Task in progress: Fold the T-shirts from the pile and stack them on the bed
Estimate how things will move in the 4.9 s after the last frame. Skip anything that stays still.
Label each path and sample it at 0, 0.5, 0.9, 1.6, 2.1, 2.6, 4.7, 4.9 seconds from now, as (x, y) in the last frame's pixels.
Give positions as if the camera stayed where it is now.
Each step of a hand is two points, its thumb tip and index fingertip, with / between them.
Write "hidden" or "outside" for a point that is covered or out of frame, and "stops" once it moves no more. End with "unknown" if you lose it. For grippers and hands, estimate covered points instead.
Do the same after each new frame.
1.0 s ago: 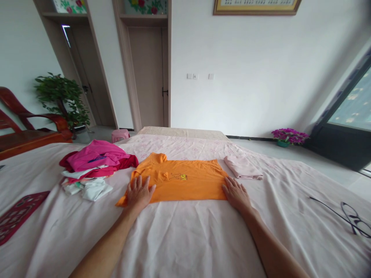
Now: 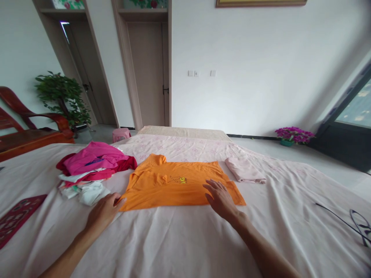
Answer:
left hand: (123, 199)/(121, 201) (121, 199)/(119, 200) (121, 203)/(119, 207) (150, 188)/(155, 186) (157, 199)/(153, 186) (152, 203)/(149, 188) (144, 177)/(142, 178) (144, 175)/(146, 173)
right hand: (209, 194)/(203, 187) (186, 188)/(182, 187) (182, 189)/(179, 183) (174, 207)/(173, 203) (177, 201)/(174, 196) unknown

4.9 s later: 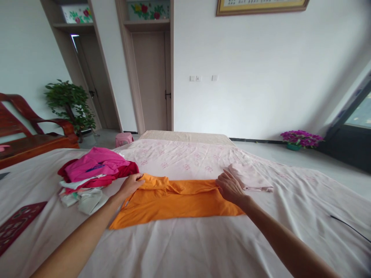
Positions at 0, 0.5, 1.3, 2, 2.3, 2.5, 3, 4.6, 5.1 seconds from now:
left hand: (145, 182)/(146, 180) (141, 200)/(144, 192) (145, 211)/(151, 212) (135, 187)/(132, 183) unknown
right hand: (222, 186)/(218, 188) (224, 189)/(218, 190) (226, 191)/(220, 191) (228, 183)/(224, 182) (220, 184)/(223, 182) (220, 182)/(223, 184) (212, 183)/(211, 180) (166, 192)/(162, 186) (167, 197)/(162, 192)

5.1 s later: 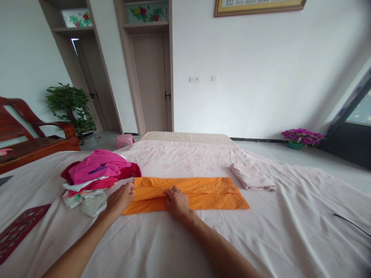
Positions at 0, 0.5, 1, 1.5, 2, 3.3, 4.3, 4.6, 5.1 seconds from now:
orange T-shirt: (185, 193) (185, 194) (186, 194) (185, 194) (184, 194) (178, 195) (166, 195) (165, 195) (168, 194)
right hand: (170, 198)/(164, 193) (223, 195)/(213, 190) (234, 191)/(229, 192) (202, 187)/(198, 179) (218, 188)/(218, 179) (218, 180)/(218, 181) (181, 181)/(178, 176) (173, 194)/(174, 182) (200, 184)/(202, 180)

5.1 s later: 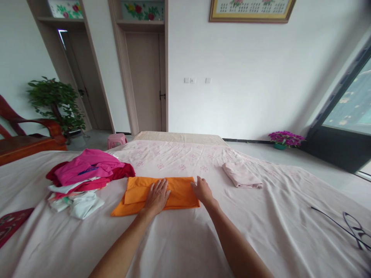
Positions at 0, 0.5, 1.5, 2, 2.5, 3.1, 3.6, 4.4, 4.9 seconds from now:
orange T-shirt: (162, 194) (174, 193) (171, 195) stops
left hand: (169, 191)/(168, 181) (182, 193)/(179, 183) (164, 183)/(166, 181) (165, 183)/(167, 175) (163, 193)/(163, 182) (144, 194)/(147, 189) (135, 201)/(139, 199) (147, 208)/(150, 206) (146, 198)/(148, 197)
right hand: (194, 183)/(196, 179) (201, 184)/(199, 182) (182, 184)/(181, 175) (175, 193)/(175, 181) (177, 195)/(179, 183) (189, 190)/(191, 182) (156, 210)/(157, 206) (168, 192)/(165, 191) (158, 205)/(155, 202)

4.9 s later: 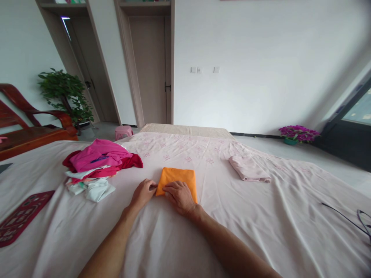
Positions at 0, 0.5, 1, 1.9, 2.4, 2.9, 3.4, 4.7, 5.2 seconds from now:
orange T-shirt: (177, 184) (177, 184) (178, 184) (219, 167) (251, 167) (251, 169) stops
left hand: (155, 187)/(156, 186) (171, 190)/(171, 179) (167, 192)/(164, 179) (165, 193)/(165, 181) stops
right hand: (166, 194)/(163, 191) (180, 186)/(179, 176) (186, 182)/(190, 178) (229, 165)/(225, 164) (261, 165)/(256, 164) (264, 165)/(262, 159) (248, 183)/(242, 170) (248, 173)/(250, 175) (247, 175)/(246, 174)

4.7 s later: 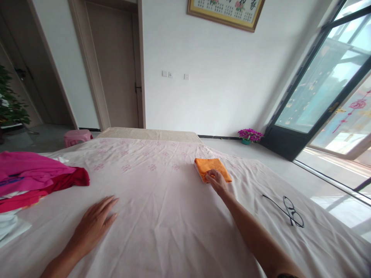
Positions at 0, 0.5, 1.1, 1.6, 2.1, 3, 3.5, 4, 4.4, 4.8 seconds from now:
magenta T-shirt: (29, 172) (29, 172) (29, 172) (29, 172) (29, 172) (29, 172) (29, 172) (35, 170) (87, 174) (113, 190)
left hand: (114, 213)/(118, 200) (113, 213)/(118, 200) (114, 213)/(118, 200) (114, 213)/(118, 200) (114, 213)/(118, 200) (112, 213)/(119, 200) (36, 186)/(36, 176) outside (79, 175)/(85, 173) (101, 193)/(106, 186)
right hand: (207, 175)/(210, 178) (206, 178)/(206, 177) (213, 177)/(208, 172) (207, 180)/(206, 172) (207, 182)/(204, 181) (197, 170)/(197, 164) (169, 190)/(169, 182) (171, 189)/(170, 182) stops

